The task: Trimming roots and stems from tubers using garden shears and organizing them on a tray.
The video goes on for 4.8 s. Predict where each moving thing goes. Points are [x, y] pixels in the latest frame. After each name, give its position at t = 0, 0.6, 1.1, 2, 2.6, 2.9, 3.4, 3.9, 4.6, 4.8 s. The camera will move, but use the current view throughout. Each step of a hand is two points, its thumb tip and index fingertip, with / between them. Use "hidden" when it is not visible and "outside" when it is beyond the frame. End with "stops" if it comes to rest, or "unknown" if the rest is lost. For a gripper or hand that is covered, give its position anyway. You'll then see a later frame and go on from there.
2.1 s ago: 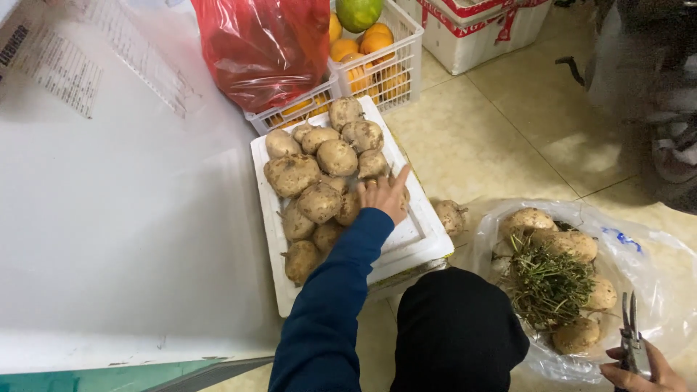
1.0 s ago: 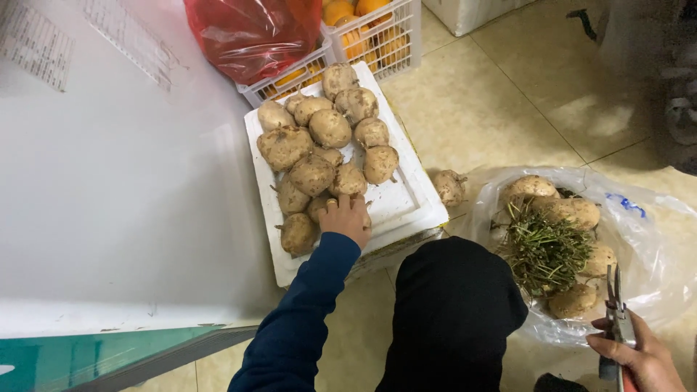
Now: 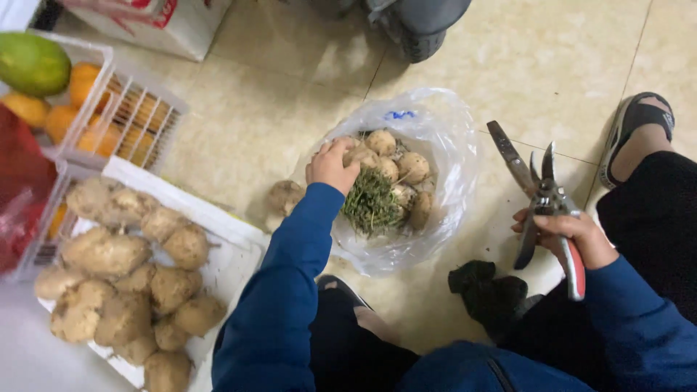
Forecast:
garden shears with red handle: [551, 209] [528, 238] [490, 242] [486, 248] [461, 225] [453, 216] [448, 218] [476, 219] [500, 203] [484, 186]
large tapered tuber: [420, 210] [420, 210] [420, 210] [447, 180] [429, 176] [430, 175] [449, 171] [433, 159] [402, 174] [407, 176]
left hand: [354, 164]/[351, 148] [386, 148]/[392, 132] [435, 180]/[434, 173] [468, 186]/[443, 169] [429, 160]/[400, 151] [432, 161]/[401, 153] [461, 151]/[425, 148] [434, 137]/[403, 140] [381, 148]/[402, 159] [393, 152]/[405, 162]
right hand: [545, 221]/[523, 211] [514, 242]/[503, 224] [478, 229]/[479, 242] [470, 249]/[474, 236] [461, 242]/[459, 218] [459, 231]/[457, 220] [460, 239]/[455, 219] [466, 235]/[469, 205] [488, 230]/[469, 182] [478, 209]/[454, 171]

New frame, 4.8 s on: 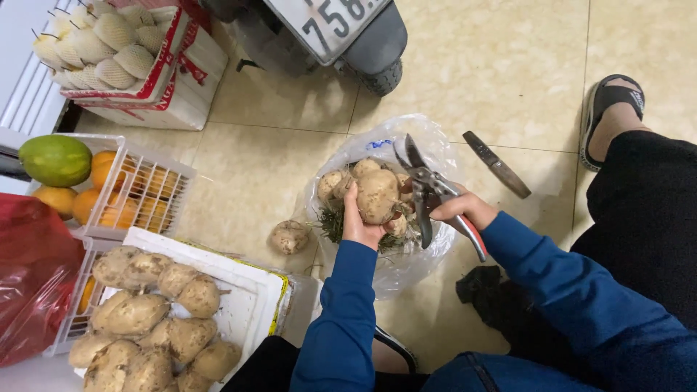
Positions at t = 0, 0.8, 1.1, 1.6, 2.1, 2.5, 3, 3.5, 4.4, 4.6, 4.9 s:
garden shears with red handle: [436, 194] [453, 194] [433, 193] [427, 199] [438, 202] [455, 216] [443, 231] [426, 190] [404, 201] [392, 211] [398, 206]
large tapered tuber: [377, 196] [381, 194] [382, 200] [399, 214] [399, 218] [377, 201] [346, 197] [321, 199] [354, 199] [343, 206] [296, 220]
left hand: [356, 177]/[375, 184] [391, 192]/[359, 180] [403, 208]/[371, 178] [418, 225]/[394, 190] [413, 229]/[393, 195] [347, 184]/[369, 191] [307, 192]/[348, 191] [310, 201]/[312, 197] [350, 202]/[338, 195] [338, 213]/[320, 213] [288, 224]/[281, 224]
right hand: [431, 215]/[410, 184] [455, 223]/[439, 174] [460, 208]/[429, 175] [453, 212]/[424, 179] [445, 229]/[427, 191] [443, 237]/[434, 209] [425, 249]/[424, 214] [430, 214]/[399, 186] [419, 210]/[383, 194] [408, 224]/[371, 202] [407, 220]/[376, 197]

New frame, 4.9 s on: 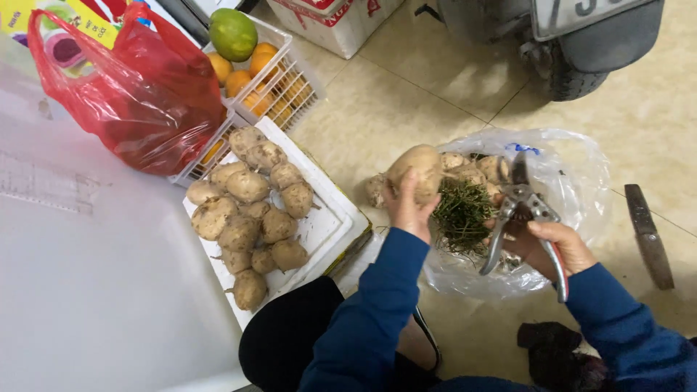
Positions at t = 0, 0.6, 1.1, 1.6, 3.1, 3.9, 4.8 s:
garden shears with red handle: [524, 212] [563, 231] [564, 240] [569, 255] [543, 225] [544, 227] [563, 227]
large tapered tuber: [416, 174] [338, 199] [323, 211] [321, 219] stops
medium oval tuber: [530, 195] [530, 195] [530, 195] [530, 195] [549, 158] [551, 139] [496, 169]
clump of green stems: [463, 213] [463, 213] [463, 213] [510, 199] [524, 203] stops
left hand: [415, 174]/[395, 171] [347, 198]/[327, 188] [342, 218]/[316, 211] [484, 192]/[481, 175] [539, 180]/[539, 150] [553, 155]/[538, 128] [463, 163]/[484, 167]
right hand: [531, 230]/[501, 193] [552, 235]/[546, 225] [559, 238]/[543, 236] [551, 247]/[558, 238] [533, 246]/[533, 213] [548, 250]/[546, 219] [540, 241]/[543, 195]

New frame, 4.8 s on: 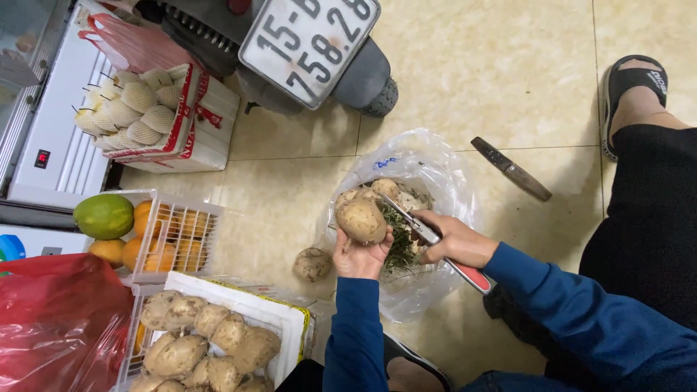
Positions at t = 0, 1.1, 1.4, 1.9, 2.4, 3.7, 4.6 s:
garden shears with red handle: [432, 238] [423, 236] [424, 237] [427, 238] [431, 235] [440, 238] [448, 228]
left hand: [338, 227]/[361, 214] [345, 231]/[368, 221] [345, 229]/[367, 222] [341, 229]/[366, 221] [333, 230]/[358, 220] [336, 228]/[360, 214] [389, 233]/[332, 211]
right hand: [422, 264]/[406, 220] [414, 259]/[406, 232] [416, 259]/[408, 235] [419, 259]/[409, 241] [418, 254]/[416, 233] [425, 255]/[422, 234] [430, 240]/[428, 218]

